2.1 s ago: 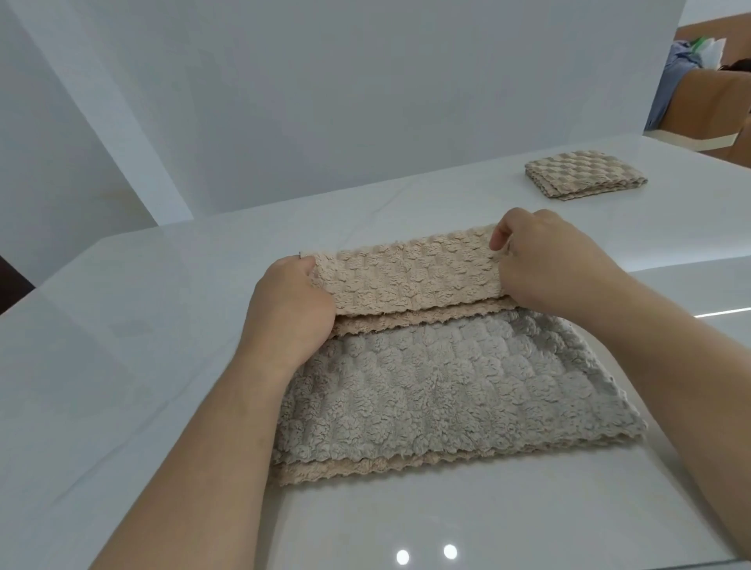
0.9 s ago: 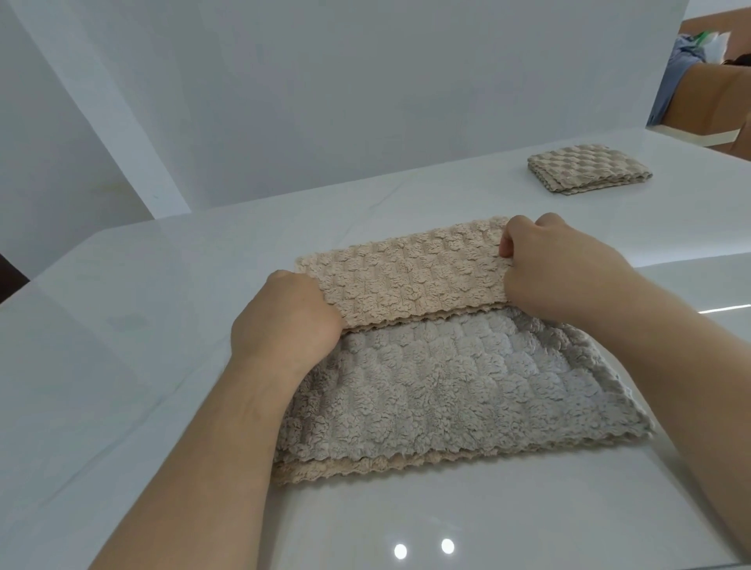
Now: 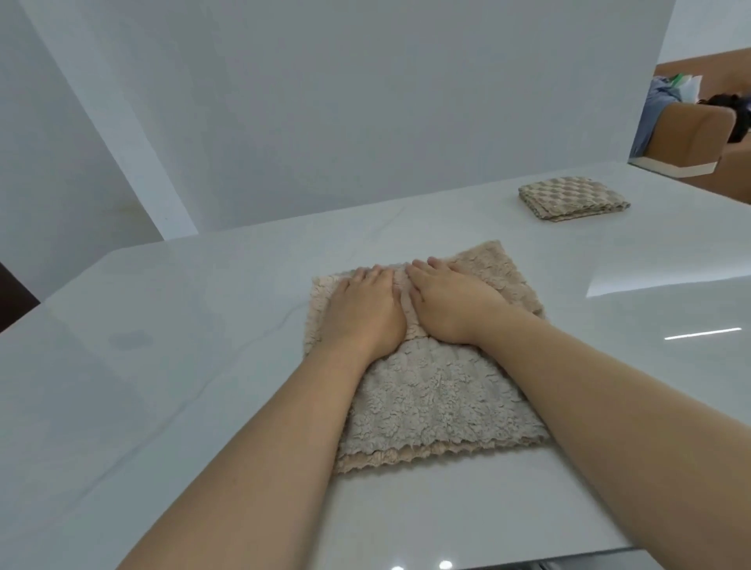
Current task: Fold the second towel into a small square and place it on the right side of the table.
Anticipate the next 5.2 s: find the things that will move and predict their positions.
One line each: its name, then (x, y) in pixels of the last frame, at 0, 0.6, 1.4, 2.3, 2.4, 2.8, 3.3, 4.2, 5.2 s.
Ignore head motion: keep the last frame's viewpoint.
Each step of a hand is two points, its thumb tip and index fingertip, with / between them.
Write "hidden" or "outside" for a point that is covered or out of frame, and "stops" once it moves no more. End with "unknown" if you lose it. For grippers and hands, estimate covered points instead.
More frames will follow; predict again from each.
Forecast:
beige textured towel: (408, 299) (409, 302) (412, 298) (409, 294) (410, 295) (410, 291) (412, 281) (414, 267) (415, 262)
left hand: (394, 284)/(389, 268) (352, 288)/(321, 280) (329, 288)/(310, 303) (318, 268)/(309, 265) (319, 265)/(308, 261) (310, 263)/(306, 252) (308, 244)/(311, 236) (299, 233)/(297, 224) (303, 243)/(305, 247)
right hand: (415, 284)/(410, 256) (449, 266)/(482, 251) (500, 261)/(511, 271) (505, 247)/(497, 224) (505, 249)/(493, 216) (504, 262)/(494, 238) (513, 248)/(509, 228) (539, 206)/(532, 201) (526, 184)/(532, 193)

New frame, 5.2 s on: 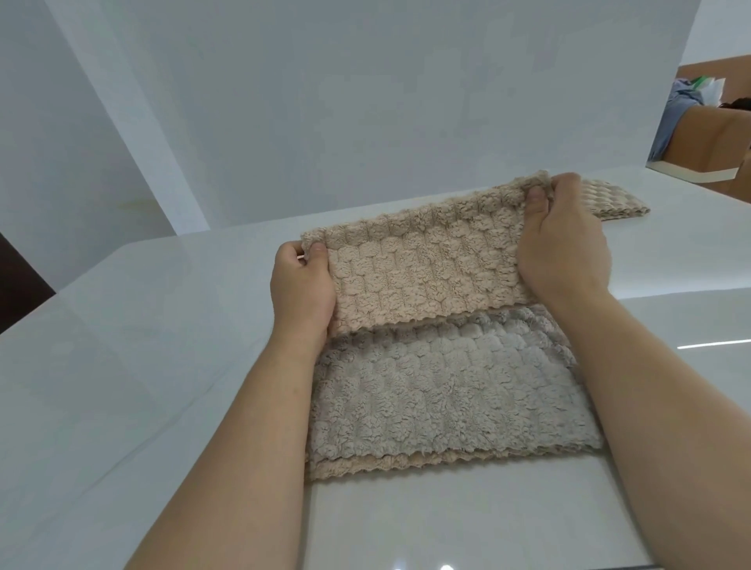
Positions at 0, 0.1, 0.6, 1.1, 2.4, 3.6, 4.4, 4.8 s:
beige textured towel: (428, 263) (429, 265) (434, 290) (404, 284) (417, 265) (415, 274) (407, 281) (408, 294)
left hand: (315, 241)/(317, 246) (317, 244)/(317, 247) (343, 263)/(345, 269) (387, 225)/(375, 233) (420, 227)/(392, 232) (387, 207)/(391, 221) (363, 206)/(361, 209) (368, 214)/(356, 211)
right hand: (544, 186)/(550, 196) (539, 192)/(544, 204) (506, 191)/(511, 200) (406, 237)/(421, 213) (442, 220)/(425, 200) (419, 225)/(443, 203) (424, 219)/(439, 244) (433, 212)/(478, 254)

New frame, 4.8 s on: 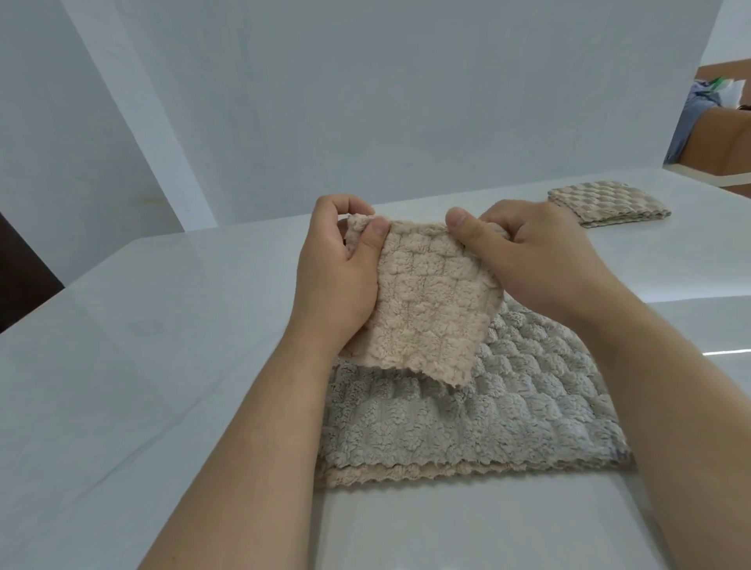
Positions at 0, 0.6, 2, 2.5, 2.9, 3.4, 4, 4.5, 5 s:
beige textured towel: (421, 296) (420, 294) (373, 280) (381, 275) (382, 275) (398, 284) (394, 273) (411, 269) (427, 279)
left hand: (381, 213)/(369, 209) (383, 216)/(369, 205) (334, 258)/(339, 271) (334, 252)/(336, 268) (337, 253)/(340, 269) (357, 248)/(358, 266) (341, 241)/(342, 257) (363, 218)/(366, 229) (387, 235)/(376, 244)
right hand: (451, 211)/(496, 256) (471, 198)/(515, 260) (403, 321)/(410, 231) (413, 289)/(420, 233) (411, 286)/(424, 232) (462, 298)/(449, 235) (438, 286)/(433, 262) (452, 237)/(431, 269) (457, 225)/(480, 256)

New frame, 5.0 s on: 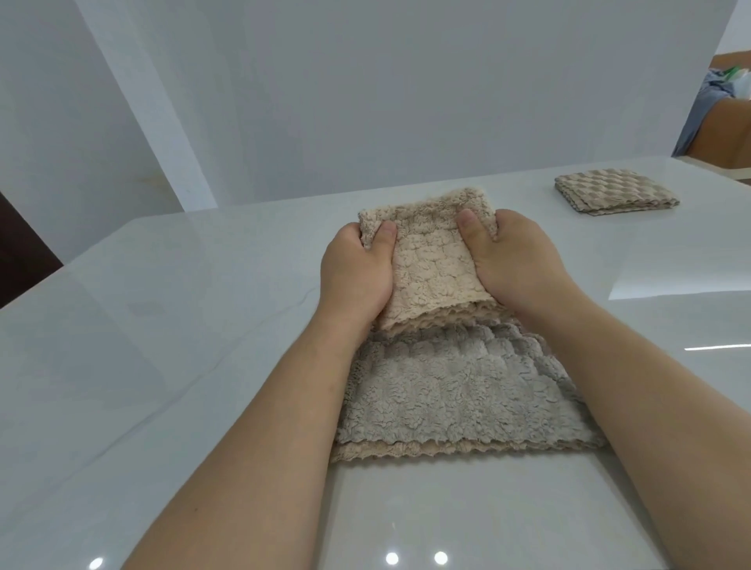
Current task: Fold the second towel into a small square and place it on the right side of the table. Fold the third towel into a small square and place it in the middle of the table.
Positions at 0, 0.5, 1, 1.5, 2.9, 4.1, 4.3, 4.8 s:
beige textured towel: (432, 261) (428, 277) (444, 292) (450, 279) outside (743, 267) stops
left hand: (393, 215)/(381, 225) (357, 220)/(368, 252) (386, 216)/(388, 247) (402, 247)/(403, 269) (676, 248)/(640, 234) (661, 260)/(628, 267) (548, 267)/(533, 275) (405, 265)/(393, 285)
right hand: (464, 206)/(486, 239) (453, 220)/(484, 251) (480, 203)/(482, 258) (486, 200)/(483, 252) outside outside/(722, 186) (600, 223)/(578, 221) (506, 249)/(497, 243)

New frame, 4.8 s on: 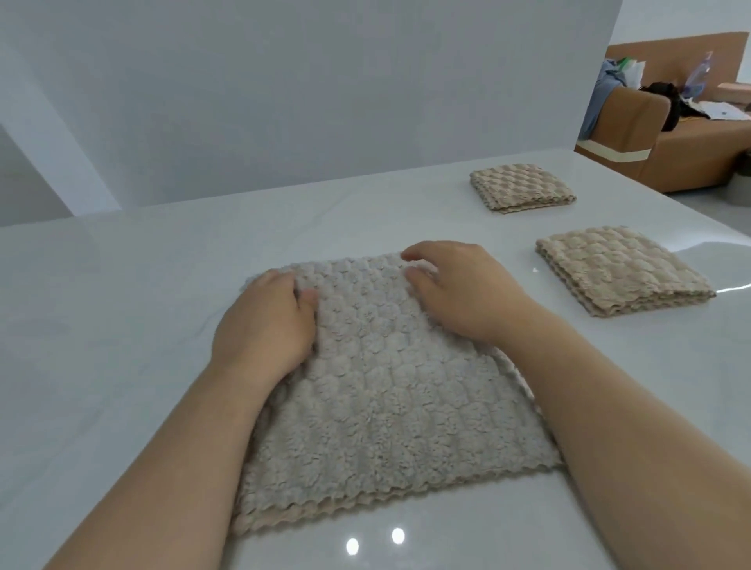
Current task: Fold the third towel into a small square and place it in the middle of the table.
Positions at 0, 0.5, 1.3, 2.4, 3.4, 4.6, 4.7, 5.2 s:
gray textured towel: (378, 364) (364, 366) (364, 366) (366, 371) (359, 366) (373, 299) (372, 298) (370, 287)
left hand: (309, 286)/(298, 307) (271, 304)/(270, 310) (282, 261)/(304, 260) (324, 256)/(338, 291) (339, 272)/(312, 343) (325, 293)/(308, 257) (319, 289)/(305, 258) (286, 266)/(281, 242)
right hand: (410, 264)/(405, 255) (419, 274)/(432, 272) (416, 273)/(424, 244) (396, 256)/(431, 278) (394, 308)/(373, 279) (436, 275)/(437, 230) (437, 271)/(441, 226) (444, 258)/(451, 213)

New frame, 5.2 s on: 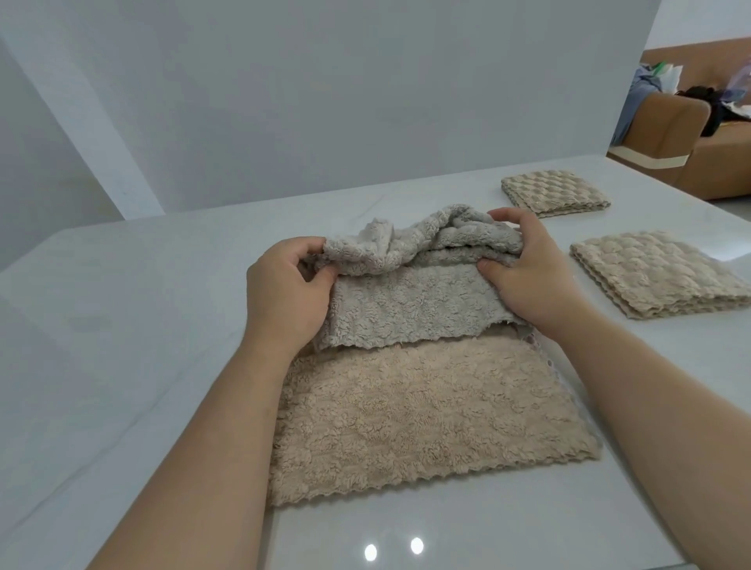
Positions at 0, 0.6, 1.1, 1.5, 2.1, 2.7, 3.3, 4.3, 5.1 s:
gray textured towel: (418, 282) (420, 289) (420, 290) (421, 288) (420, 294) (426, 297) (426, 302) (418, 302) (412, 300)
left hand: (334, 264)/(330, 241) (358, 266)/(342, 278) (318, 262)/(326, 256) (337, 254)/(339, 236) (330, 265)/(334, 259) (351, 267)/(343, 277) (340, 310)/(351, 300) (339, 321)/(319, 320) (334, 299)/(320, 278)
right hand: (482, 259)/(490, 216) (478, 239)/(482, 222) (496, 254)/(493, 233) (500, 254)/(496, 228) (508, 239)/(490, 241) (503, 249)/(498, 240) (529, 281)/(508, 267) (523, 287)/(525, 273) (493, 269)/(523, 271)

